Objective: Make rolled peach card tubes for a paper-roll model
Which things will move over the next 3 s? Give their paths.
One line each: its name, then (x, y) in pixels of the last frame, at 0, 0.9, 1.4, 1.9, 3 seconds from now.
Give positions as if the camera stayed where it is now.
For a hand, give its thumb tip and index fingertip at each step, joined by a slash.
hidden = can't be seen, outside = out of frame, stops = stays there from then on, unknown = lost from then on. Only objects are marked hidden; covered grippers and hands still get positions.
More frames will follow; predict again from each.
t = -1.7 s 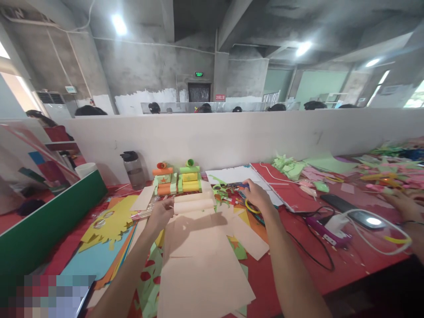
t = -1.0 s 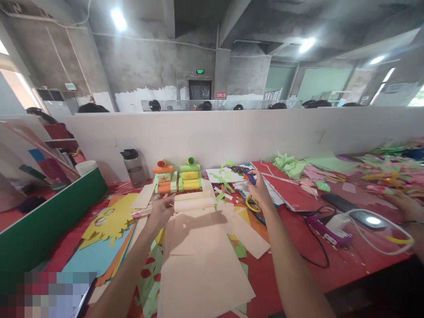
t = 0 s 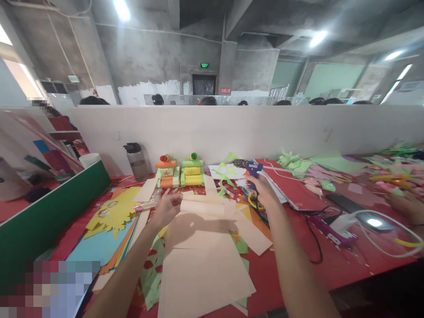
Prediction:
blue hot glue gun: (250, 167) (246, 173) (247, 172) (232, 175) (208, 197)
right hand: (244, 175)/(247, 178) (239, 176)/(239, 179) (239, 175)/(239, 178) (231, 178)/(231, 187) (204, 200)/(213, 202)

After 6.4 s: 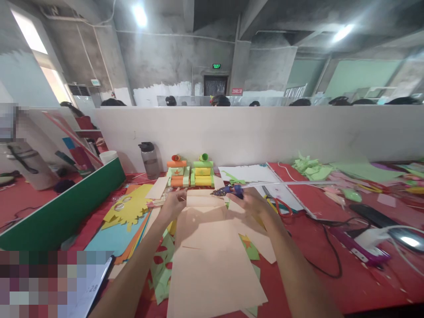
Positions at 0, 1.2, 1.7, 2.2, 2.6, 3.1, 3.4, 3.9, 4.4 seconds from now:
blue hot glue gun: (230, 191) (233, 190) (235, 189) (232, 188) (229, 190) (221, 195) (219, 196) (221, 194) (223, 193)
rolled peach card tube: (205, 200) (206, 200) (206, 199) (206, 200) (208, 203) stops
left hand: (187, 203)/(186, 204) (187, 202)/(187, 205) (188, 202)/(186, 204) (188, 204)/(186, 206) (192, 206)/(188, 209) (193, 211)/(191, 211) (193, 211)/(192, 211) (191, 209)/(189, 209) (192, 207)/(189, 209)
right hand: (228, 194)/(236, 201) (230, 192)/(236, 200) (234, 191)/(239, 199) (231, 191)/(237, 199) (225, 193)/(233, 202) (218, 197)/(223, 205) (218, 199)/(225, 205) (219, 198)/(228, 205) (221, 196)/(230, 204)

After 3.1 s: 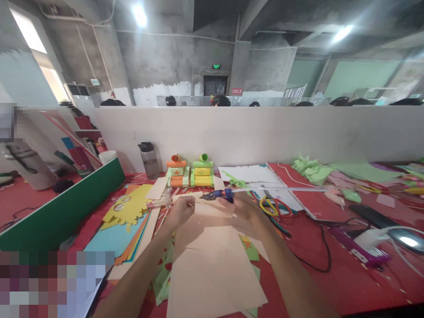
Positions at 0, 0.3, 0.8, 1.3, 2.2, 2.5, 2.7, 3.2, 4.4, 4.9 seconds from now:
blue hot glue gun: (221, 195) (219, 196) (221, 195) (223, 194) (228, 190) (230, 190) (229, 190) (232, 189) (247, 177) (257, 184)
rolled peach card tube: (210, 208) (210, 208) (209, 206) (209, 205) (208, 203) (207, 203) (207, 203) (207, 201) hidden (202, 195)
left hand: (192, 212)/(191, 212) (192, 212)/(192, 211) (191, 209)/(188, 209) (191, 208)/(189, 209) (190, 205)/(187, 208) stops
right hand: (218, 198)/(223, 205) (218, 200)/(225, 206) (219, 198)/(228, 205) (221, 196)/(230, 205) (224, 194)/(232, 201) (225, 193)/(232, 201) (226, 193)/(233, 201) (230, 191)/(235, 198) (246, 181)/(246, 192) (259, 191)/(262, 192)

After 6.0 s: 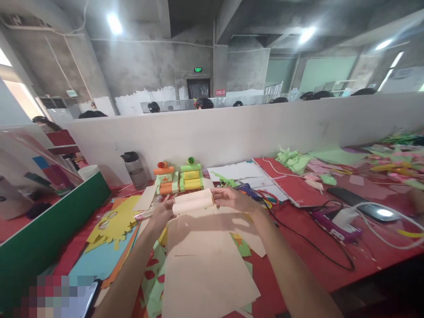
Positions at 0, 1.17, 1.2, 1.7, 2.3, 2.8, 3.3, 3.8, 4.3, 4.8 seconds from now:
rolled peach card tube: (193, 202) (193, 202) (193, 202) (194, 204) (193, 203) (192, 203) (197, 203) (198, 204) (196, 210) (200, 213)
left hand: (181, 212)/(183, 206) (183, 212)/(183, 207) (183, 213)/(183, 207) (183, 213)/(185, 208) (183, 212)/(183, 208) (182, 212)/(183, 207) (180, 212)/(180, 212) (184, 211)/(184, 210) (190, 216)/(197, 206) (184, 220)/(195, 209)
right hand: (213, 203)/(203, 194) (213, 199)/(208, 201) (213, 200)/(208, 201) (213, 200)/(205, 199) (213, 197)/(208, 202) (214, 196)/(206, 191) (210, 203)/(204, 197) (210, 203)/(205, 200) (207, 207)/(200, 203) (211, 209)/(201, 208)

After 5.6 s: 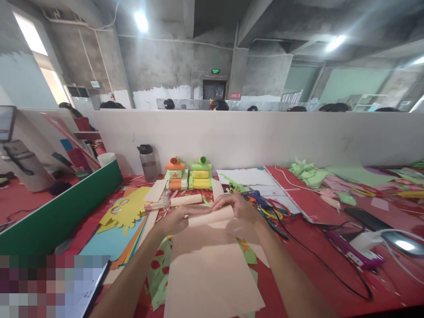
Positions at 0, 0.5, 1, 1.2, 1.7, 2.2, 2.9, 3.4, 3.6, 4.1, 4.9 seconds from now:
rolled peach card tube: (211, 216) (213, 209) (212, 204) (210, 208) (206, 200) (194, 193) (185, 201) stops
small peach card sheet: (201, 236) (201, 236) (201, 236) (201, 236) (201, 236) (201, 236) (201, 236) (201, 236) (201, 236) (200, 227) (200, 225)
left hand: (184, 223)/(209, 214) (191, 209)/(201, 204) (196, 204)/(198, 199) (196, 214)/(205, 206) (193, 200)/(195, 198) (176, 198)/(174, 197) (165, 203)/(168, 200) (191, 218)/(194, 220) (193, 227)/(195, 223) (194, 231)/(198, 213) (195, 223)/(191, 216)
right hand: (222, 211)/(215, 210) (227, 203)/(227, 202) (225, 202)/(229, 197) (220, 209)/(218, 199) (220, 196)/(222, 194) (217, 195)/(216, 182) (208, 210)/(207, 207) (207, 233)/(205, 217) (208, 234)/(205, 218) (209, 248)/(203, 227) (209, 234)/(205, 220)

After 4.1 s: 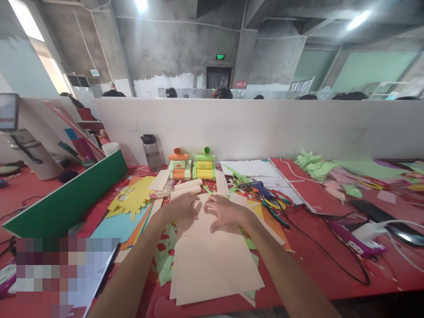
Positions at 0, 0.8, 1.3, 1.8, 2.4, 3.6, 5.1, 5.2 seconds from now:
small peach card sheet: (203, 215) (203, 214) (203, 211) (205, 173) (215, 170) (211, 164) (214, 157) (216, 155)
left hand: (198, 218)/(202, 202) (198, 211)/(195, 205) (202, 200)/(203, 198) (196, 166)/(193, 166) (194, 178)/(203, 173) (197, 159)/(196, 165) (195, 156)/(200, 152) (195, 155)/(200, 148)
right hand: (212, 235)/(206, 215) (212, 221)/(209, 209) (216, 205)/(210, 192) (215, 172)/(214, 165) (223, 165)/(220, 159) (217, 166)/(212, 167) (228, 167)/(226, 168) (229, 165)/(229, 166)

